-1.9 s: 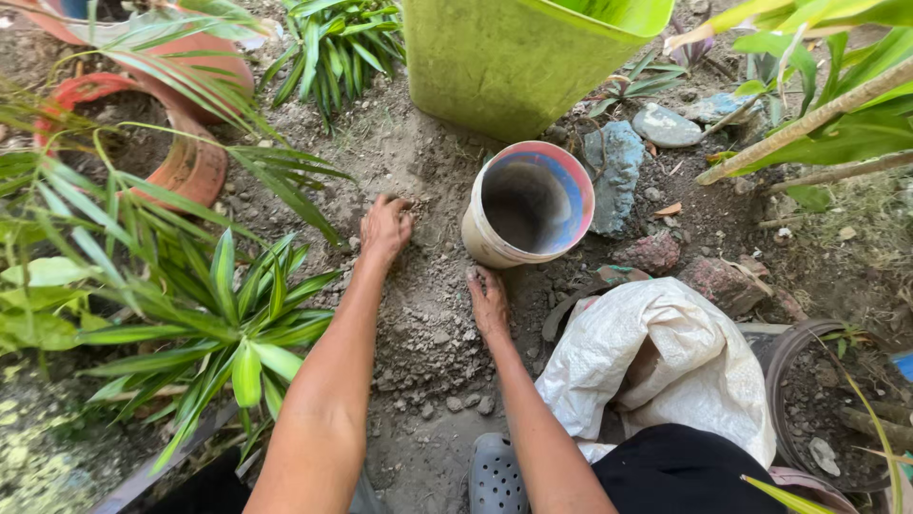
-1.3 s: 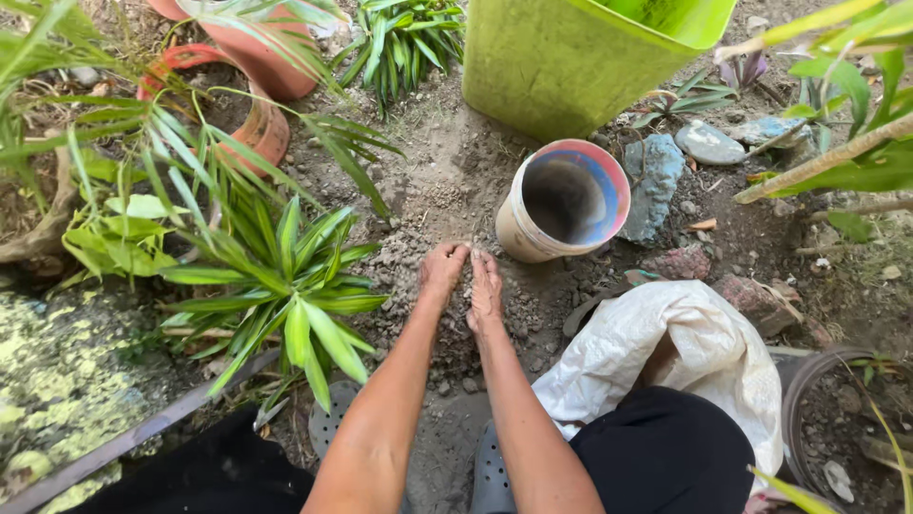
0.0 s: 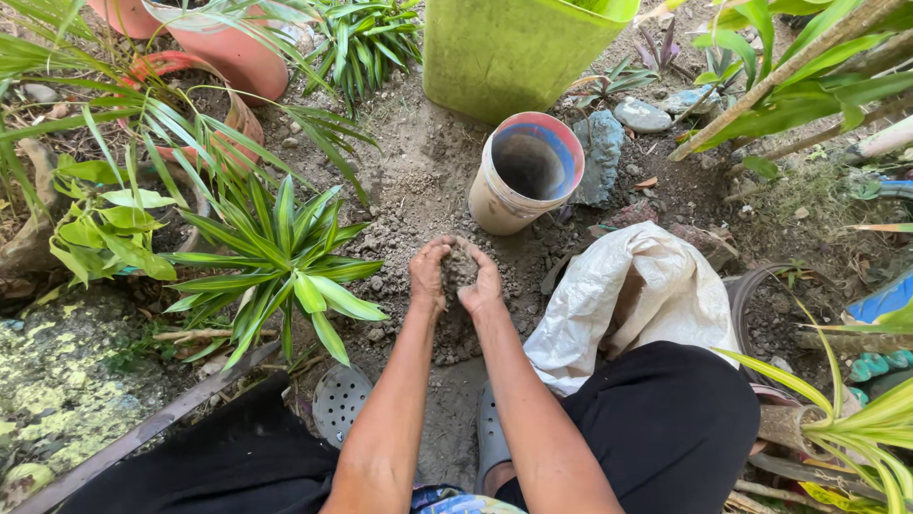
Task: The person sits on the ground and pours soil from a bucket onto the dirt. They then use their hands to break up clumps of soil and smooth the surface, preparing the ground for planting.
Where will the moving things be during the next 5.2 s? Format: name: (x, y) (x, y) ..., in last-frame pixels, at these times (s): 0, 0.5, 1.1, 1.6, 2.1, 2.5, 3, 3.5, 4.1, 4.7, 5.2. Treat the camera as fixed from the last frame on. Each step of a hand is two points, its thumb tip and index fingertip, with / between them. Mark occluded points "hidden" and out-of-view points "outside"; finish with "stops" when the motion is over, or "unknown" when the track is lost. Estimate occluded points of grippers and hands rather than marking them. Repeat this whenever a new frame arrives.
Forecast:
clumpy grey-brown soil: (456, 268) (458, 262) (460, 259) (461, 260) (461, 266) (467, 260) (477, 257) (487, 256) (456, 268) (479, 247) (482, 241)
left hand: (445, 246)/(450, 238) (449, 246)/(456, 227) (457, 226)/(456, 235) (453, 244)/(458, 238) (464, 243)/(459, 213) (467, 231)/(467, 207) (456, 229)/(463, 217) (487, 258)/(477, 243) (445, 254)/(443, 244) (469, 248)/(465, 244) (491, 261)/(471, 236)
right hand: (471, 244)/(457, 236) (472, 242)/(467, 223) (468, 245)/(457, 232) (486, 239)/(465, 226) (472, 244)/(452, 243) (474, 229)/(465, 226) (498, 232)/(475, 229) (517, 231)/(474, 224) (476, 236)/(464, 239) (509, 223)/(474, 217) (527, 222)/(479, 209)

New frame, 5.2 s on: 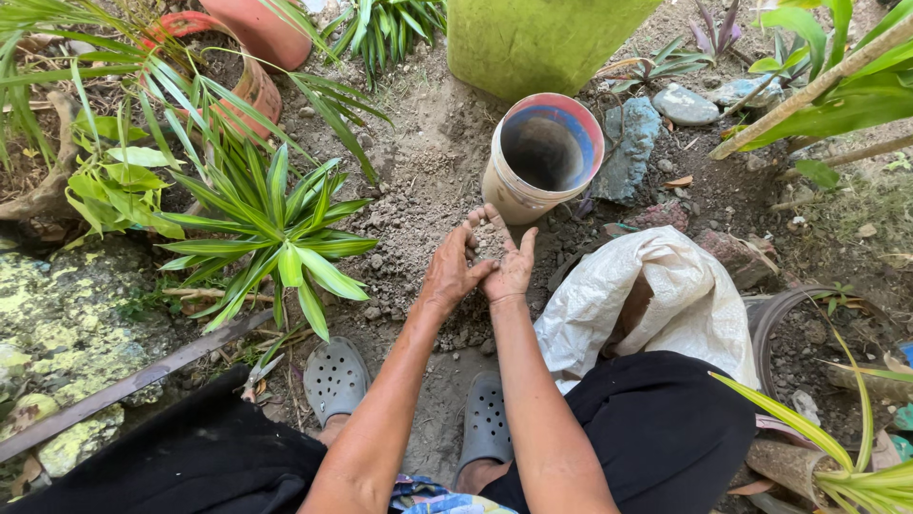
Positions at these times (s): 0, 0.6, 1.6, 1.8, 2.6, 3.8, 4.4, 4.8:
clumpy grey-brown soil: (488, 244) (492, 245) (453, 277) (450, 278) (439, 251) (441, 258) (424, 255) (426, 255)
left hand: (494, 267)/(476, 238) (456, 255)/(459, 254) (452, 269)/(456, 277) (463, 263)/(466, 271) (432, 201)/(438, 195) (442, 224)/(443, 227) (387, 196)/(379, 182) (388, 202)/(378, 187)
right hand: (539, 229)/(489, 211) (525, 222)/(494, 208) (461, 242)/(454, 239) (466, 233)/(459, 243) (450, 235)/(452, 230) (463, 240)/(469, 233) (465, 239)/(468, 229) (470, 234)/(478, 221)

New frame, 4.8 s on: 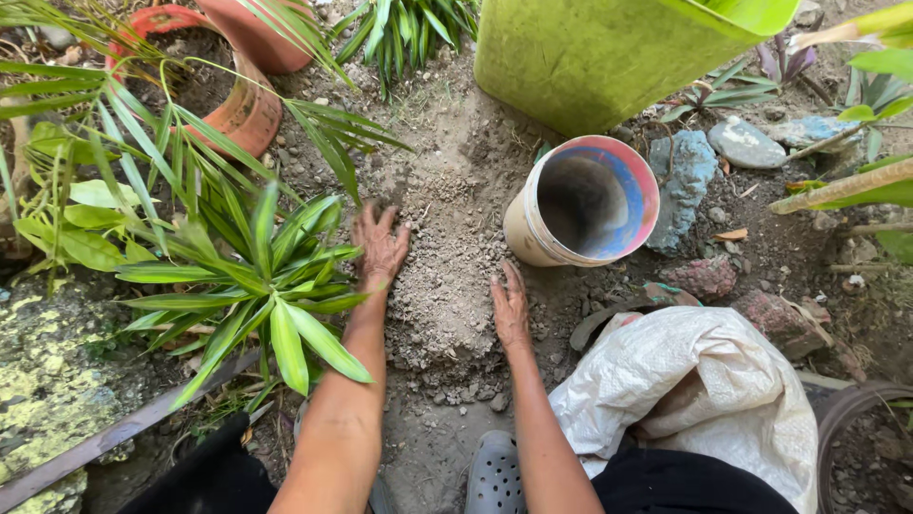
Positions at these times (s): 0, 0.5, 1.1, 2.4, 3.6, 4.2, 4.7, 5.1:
clumpy grey-brown soil: (444, 293) (468, 299) (478, 308) (464, 311) (462, 279) (483, 298) (485, 308) (484, 321)
left hand: (404, 228)/(394, 209) (475, 261)/(477, 251) (475, 273)/(474, 278) (478, 267)/(460, 276) (458, 233)/(453, 221) (485, 276)/(486, 259) (488, 275)/(482, 289) (485, 312)/(478, 308)
right hand: (495, 277)/(504, 259) (486, 270)/(486, 247) (496, 281)/(489, 285) (478, 312)/(484, 305) (483, 270)/(488, 260) (493, 276)/(492, 265) (508, 281)/(493, 283) (523, 274)/(499, 300)

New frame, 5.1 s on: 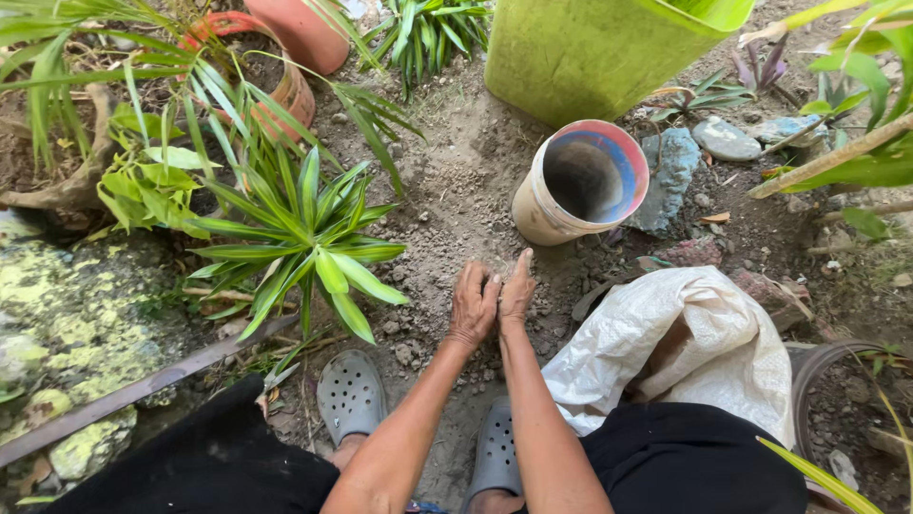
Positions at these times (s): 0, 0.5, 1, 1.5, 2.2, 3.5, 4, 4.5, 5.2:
clumpy grey-brown soil: (492, 293) (446, 292) (453, 289) (489, 284) (487, 287) (455, 287) (493, 279) (502, 285) (492, 293)
left hand: (494, 278)/(487, 276) (394, 241)/(387, 224) (435, 259)/(440, 250) (492, 255)/(494, 252) (484, 250)/(486, 270) (430, 261)/(429, 248) (468, 283)/(466, 275) (506, 204)/(501, 199) (499, 266)/(491, 275)
right hand: (527, 253)/(506, 278) (478, 269)/(472, 262) (475, 270)/(475, 258) (501, 265)/(501, 251) (526, 255)/(502, 258) (472, 274)/(480, 265) (516, 264)/(513, 249) (513, 262)/(504, 249) (508, 270)/(502, 265)

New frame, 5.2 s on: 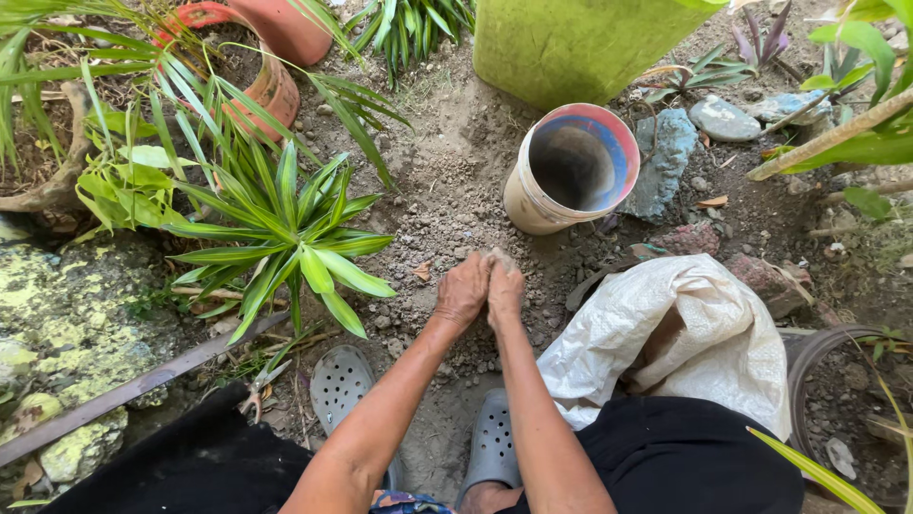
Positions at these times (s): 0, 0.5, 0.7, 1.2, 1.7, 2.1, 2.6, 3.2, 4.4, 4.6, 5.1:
clumpy grey-brown soil: (484, 283) (464, 271) (462, 273) (468, 271) (478, 279) (480, 277) (498, 284) (482, 275) (490, 302) (483, 303) (492, 302)
left hand: (489, 255)/(482, 265) (462, 236)/(468, 267) (463, 240)/(464, 262) (469, 221)/(472, 208) (468, 259)/(479, 248) (477, 253)/(487, 238) (495, 269)/(495, 256) (472, 248)/(475, 258) (508, 286)/(506, 249) (499, 283)/(496, 244) (521, 305)/(524, 297)
right hand: (500, 259)/(493, 254) (470, 257)/(471, 241) (467, 260)/(466, 246) (485, 270)/(489, 266) (483, 286)/(493, 266) (486, 269)/(487, 245) (516, 259)/(506, 264) (518, 246)/(496, 256) (517, 291)/(498, 266) (507, 286)/(482, 264) (464, 293)/(469, 258)

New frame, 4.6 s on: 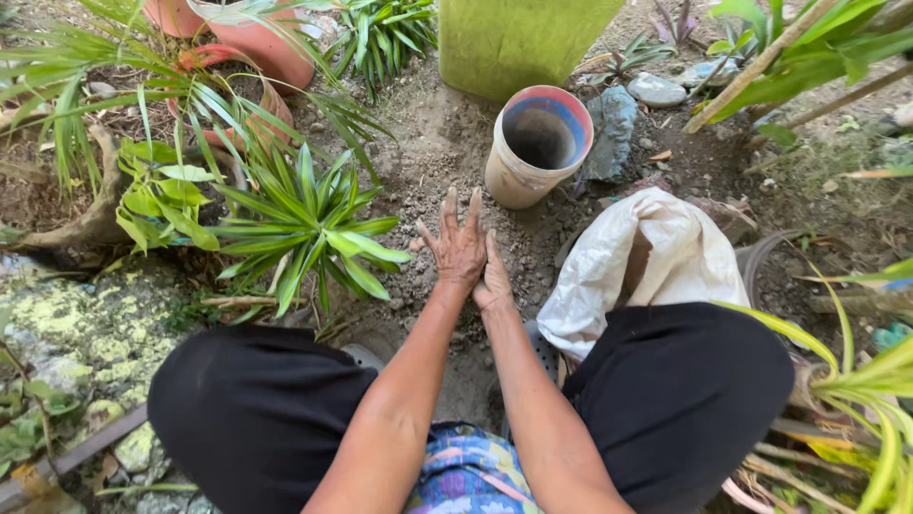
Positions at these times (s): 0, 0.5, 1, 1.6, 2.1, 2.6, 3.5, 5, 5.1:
clumpy grey-brown soil: (474, 254) (480, 246) (476, 251) (459, 259) (465, 258) (458, 253) (468, 244) (456, 292) (459, 288)
left hand: (484, 233)/(475, 197) (504, 235)/(506, 234) (498, 230)/(490, 243) (450, 247)/(453, 234) (468, 266)/(462, 256) (465, 259)/(455, 258) (474, 217)/(488, 220) (431, 290)/(432, 285) (443, 285)/(443, 279)
right hand: (492, 236)/(468, 226) (456, 250)/(455, 217) (487, 230)/(461, 234) (470, 242)/(459, 235) (477, 241)/(468, 240) (478, 238)/(470, 230) (473, 227)/(463, 243) (489, 285)/(490, 281) (483, 285)/(481, 281)

